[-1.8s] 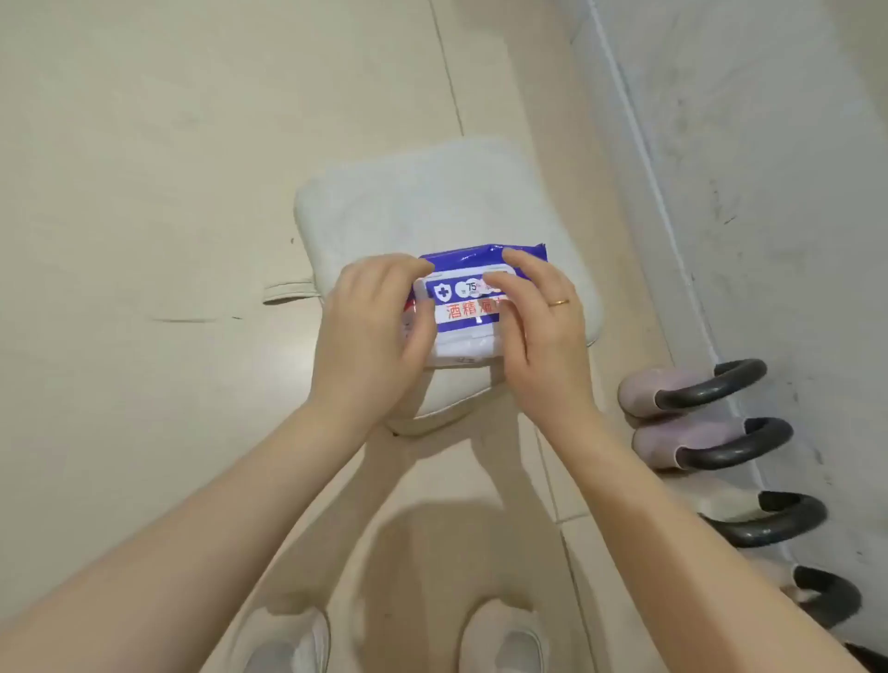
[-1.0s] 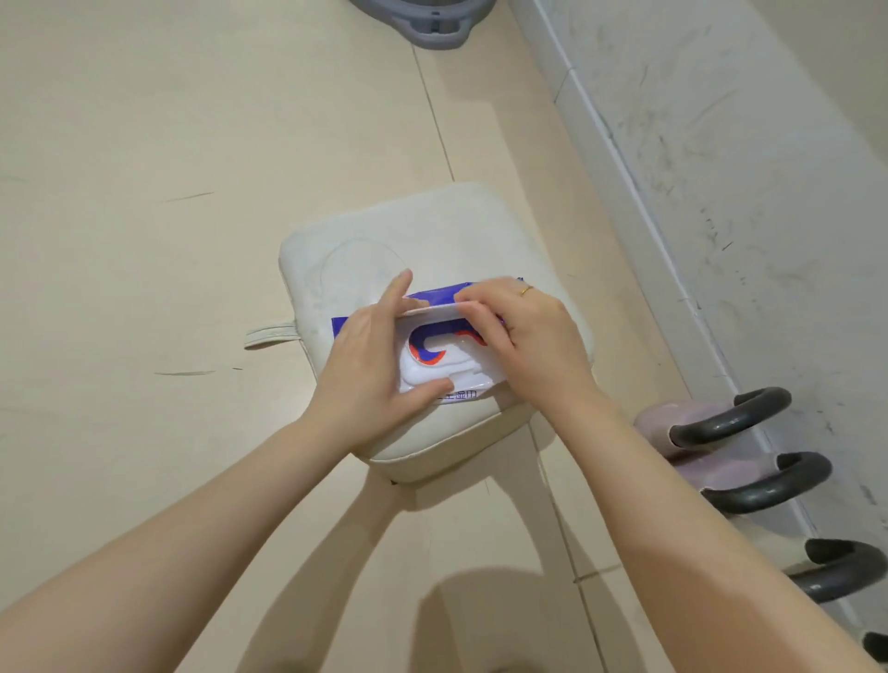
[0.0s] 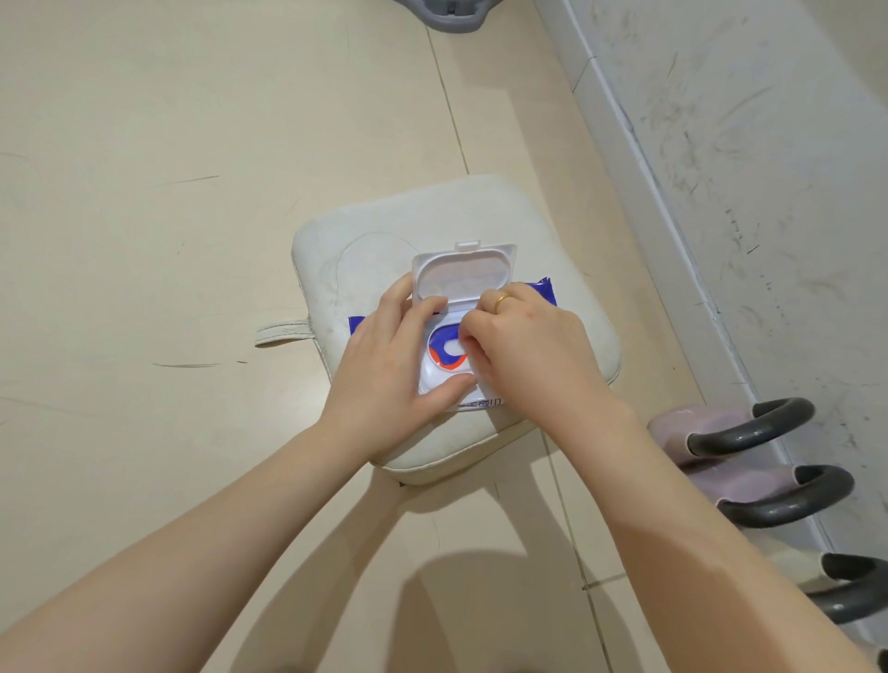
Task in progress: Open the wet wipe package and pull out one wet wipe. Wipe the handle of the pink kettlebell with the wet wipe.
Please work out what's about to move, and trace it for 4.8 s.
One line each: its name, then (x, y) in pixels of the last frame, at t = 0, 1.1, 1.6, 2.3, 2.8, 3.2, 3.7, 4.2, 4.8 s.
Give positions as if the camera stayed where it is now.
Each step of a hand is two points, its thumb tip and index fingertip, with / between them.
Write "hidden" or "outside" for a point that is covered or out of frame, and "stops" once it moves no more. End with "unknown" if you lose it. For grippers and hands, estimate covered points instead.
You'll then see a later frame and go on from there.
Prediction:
blue and white alcohol wet wipe package: (452, 348) (457, 348) (460, 346) (451, 336) (383, 305) stops
white wet wipe: hidden (469, 353) (491, 323) (601, 414) (737, 482) (779, 491) (762, 481) (761, 426) (744, 432)
left hand: (475, 373)/(441, 303) (463, 367)/(456, 340) (469, 372)/(454, 326) (487, 388)/(479, 382) (747, 461)/(743, 478) (779, 448)/(786, 459) (738, 413)/(733, 412) (759, 410)/(776, 421) (739, 409)/(753, 418)
right hand: (492, 371)/(491, 359) (460, 346)/(473, 317) (537, 297)/(515, 307) (598, 359)/(589, 362) (774, 456)/(710, 434) (809, 469)/(728, 454) (811, 497)/(785, 484) (798, 420)/(746, 414) (767, 422)/(772, 416)

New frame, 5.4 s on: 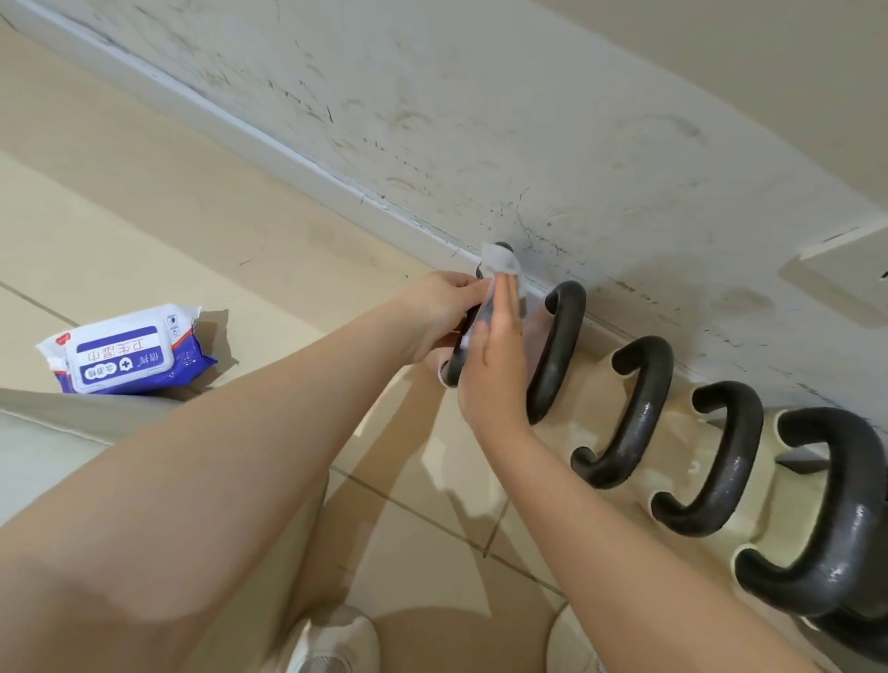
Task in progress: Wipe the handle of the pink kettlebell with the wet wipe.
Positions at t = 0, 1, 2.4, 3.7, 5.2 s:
white wet wipe: (495, 275) (455, 304) (437, 348) (464, 374) (450, 344)
pink kettlebell with black handle: (475, 316) (462, 355) (476, 310) (479, 317) (477, 321)
left hand: (495, 282)/(495, 307) (481, 334)/(486, 348) (394, 314)/(415, 322) (488, 300)/(485, 304) (415, 308)/(443, 310)
right hand: (479, 316)/(491, 272) (471, 272)/(461, 295) (442, 427)/(431, 374) (448, 386)/(468, 333) (476, 340)/(464, 297)

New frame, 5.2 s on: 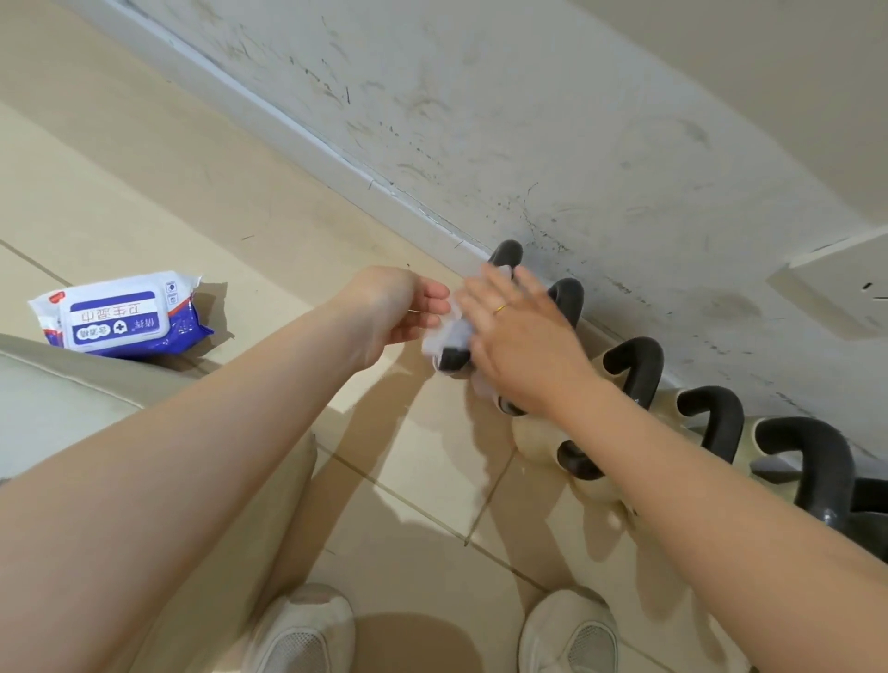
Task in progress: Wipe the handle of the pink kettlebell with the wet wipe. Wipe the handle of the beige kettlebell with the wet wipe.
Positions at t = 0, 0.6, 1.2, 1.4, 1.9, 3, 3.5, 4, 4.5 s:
white wet wipe: (450, 330) (456, 314) (462, 299) (449, 299) hidden (450, 374) (585, 323) (649, 287) (548, 317)
pink kettlebell with black handle: (476, 312) (477, 314) (463, 343) (451, 351) (448, 322) (471, 301) (481, 320) (500, 320) (494, 322)
pink kettlebell with black handle: (537, 347) (537, 347) (537, 347) (537, 347) (537, 347) (537, 347) (537, 347) (537, 347) (576, 372)
left hand: (419, 292)/(446, 296) (481, 334)/(464, 326) (471, 374)/(433, 319) (444, 401)/(416, 341) (449, 351)/(401, 313) (443, 295)/(463, 296) (489, 327)/(495, 283) (523, 319)/(521, 269) (557, 382)/(541, 370)
right hand: (476, 327)/(467, 286) (484, 292)/(483, 309) (516, 297)/(478, 283) (479, 299)/(453, 288) (470, 365)/(459, 358) (467, 347)/(458, 342) (614, 296)/(604, 302) (665, 273)/(645, 281) (591, 340)/(556, 299)

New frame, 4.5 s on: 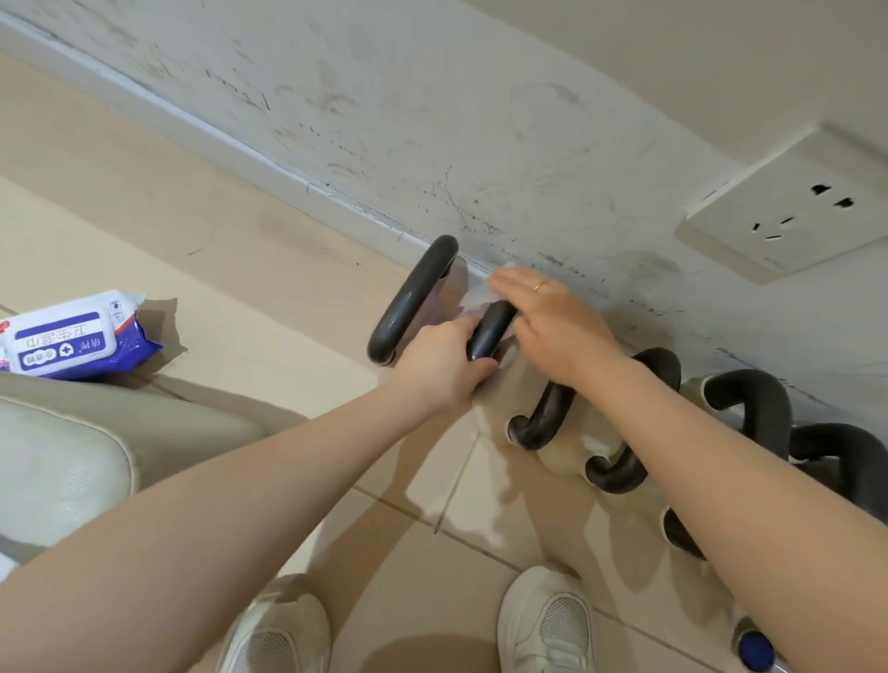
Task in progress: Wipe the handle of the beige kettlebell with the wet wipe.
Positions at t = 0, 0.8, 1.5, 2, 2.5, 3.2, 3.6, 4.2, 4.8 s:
white wet wipe: (481, 296) (479, 295) (499, 294) (496, 300) (498, 290) (462, 348) (452, 338) (449, 353) (447, 367)
pink kettlebell with black handle: (488, 340) (472, 334) (478, 340) (478, 338) (473, 347) (477, 334) (466, 351) (484, 323) (485, 328)
left hand: (493, 358)/(479, 348) (474, 366)/(457, 352) (489, 363)/(476, 355) (482, 373)/(473, 365) (458, 323)/(470, 329) (429, 297)/(460, 338) (417, 292)/(452, 335) (422, 295)/(454, 333) (421, 303)/(451, 333)
right hand: (523, 313)/(489, 278) (524, 288)/(481, 273) (495, 324)/(472, 277) (500, 296)/(495, 312) (486, 289)/(477, 307) (459, 360)/(495, 301) (473, 306)/(470, 272) (450, 398)/(436, 400) (480, 392)/(480, 376)

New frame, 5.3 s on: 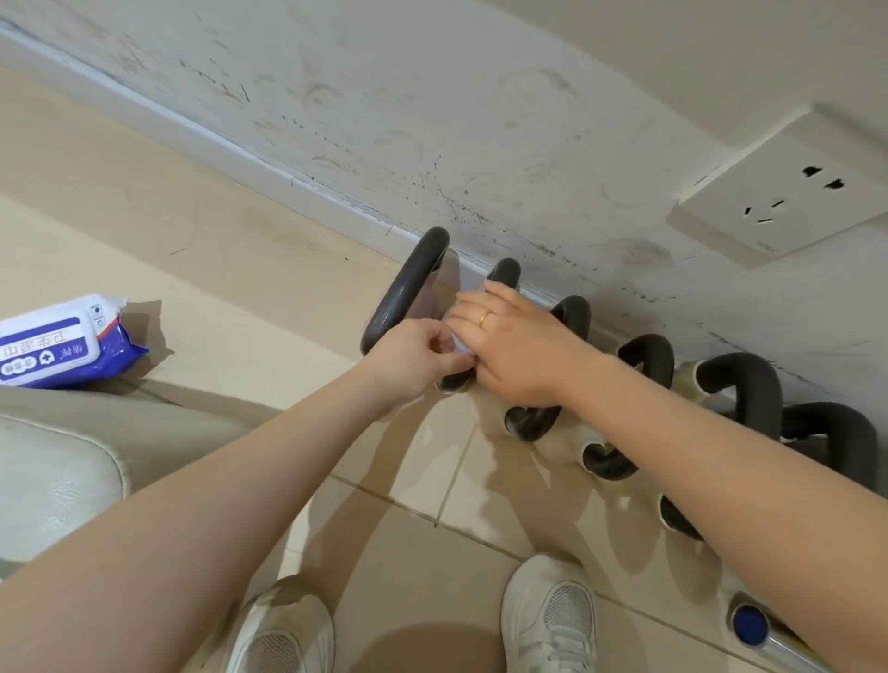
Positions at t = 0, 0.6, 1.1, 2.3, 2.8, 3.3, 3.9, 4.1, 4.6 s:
white wet wipe: (461, 337) (479, 270) (568, 328) (541, 381) (526, 422) (562, 396) (504, 408) (511, 397) (529, 367)
beige kettlebell with black handle: (538, 375) (538, 375) (538, 375) (576, 387) (569, 388) (567, 389) (552, 388) (549, 394) (562, 395)
left hand: (472, 361)/(453, 364) (468, 389)/(458, 375) (481, 360)/(471, 342) (550, 381)/(552, 382) (495, 356)/(543, 409) (483, 361)/(524, 402) (436, 383)/(478, 413) (438, 400)/(482, 447) (547, 407)/(551, 404)
right hand: (471, 358)/(444, 323) (510, 258)/(499, 289) (623, 293)/(596, 317) (558, 362)/(540, 366) (502, 426)/(513, 427) (515, 427)/(508, 418) (533, 414)/(528, 411) (531, 409)/(543, 388) (545, 377)/(538, 364)

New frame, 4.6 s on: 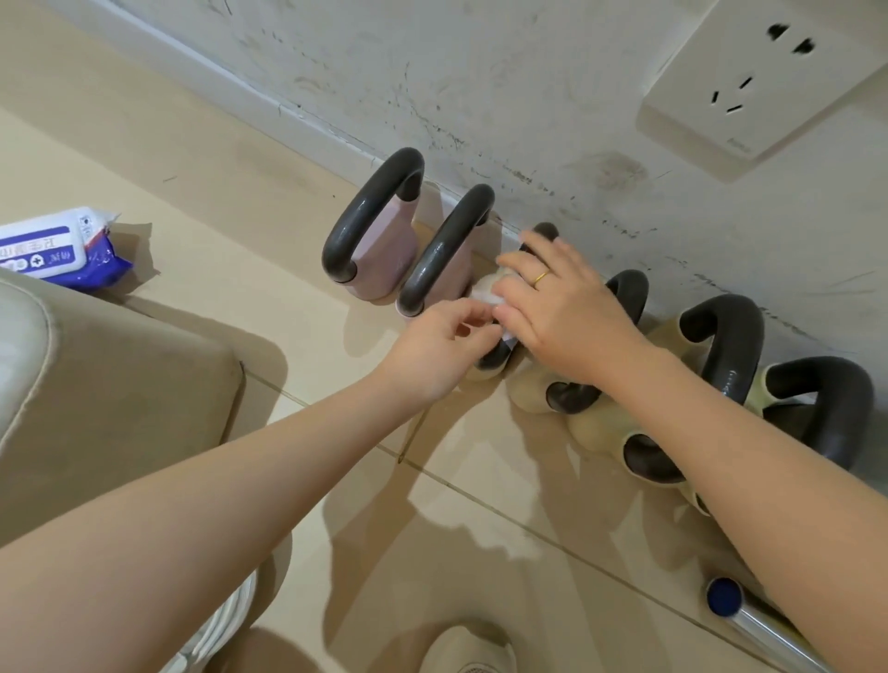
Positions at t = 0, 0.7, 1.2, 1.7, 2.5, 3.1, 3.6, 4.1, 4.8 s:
white wet wipe: (491, 291) (505, 274) (533, 260) (534, 246) (505, 334) (606, 288) (750, 327) (620, 353) (598, 361)
left hand: (500, 325)/(507, 324) (521, 346)/(492, 354) (523, 328)/(490, 344) (524, 328)/(491, 341) (464, 304)/(487, 292) (521, 334)/(513, 313) (584, 346)/(587, 290) (599, 324)/(605, 317) (590, 323)/(613, 323)
right hand: (503, 297)/(505, 293) (512, 251)/(526, 274) (549, 249)/(527, 260) (546, 230)/(510, 257) (471, 320)/(491, 323) (613, 291)/(609, 266) (722, 332)/(734, 305) (628, 342)/(627, 309) (618, 328)/(603, 330)

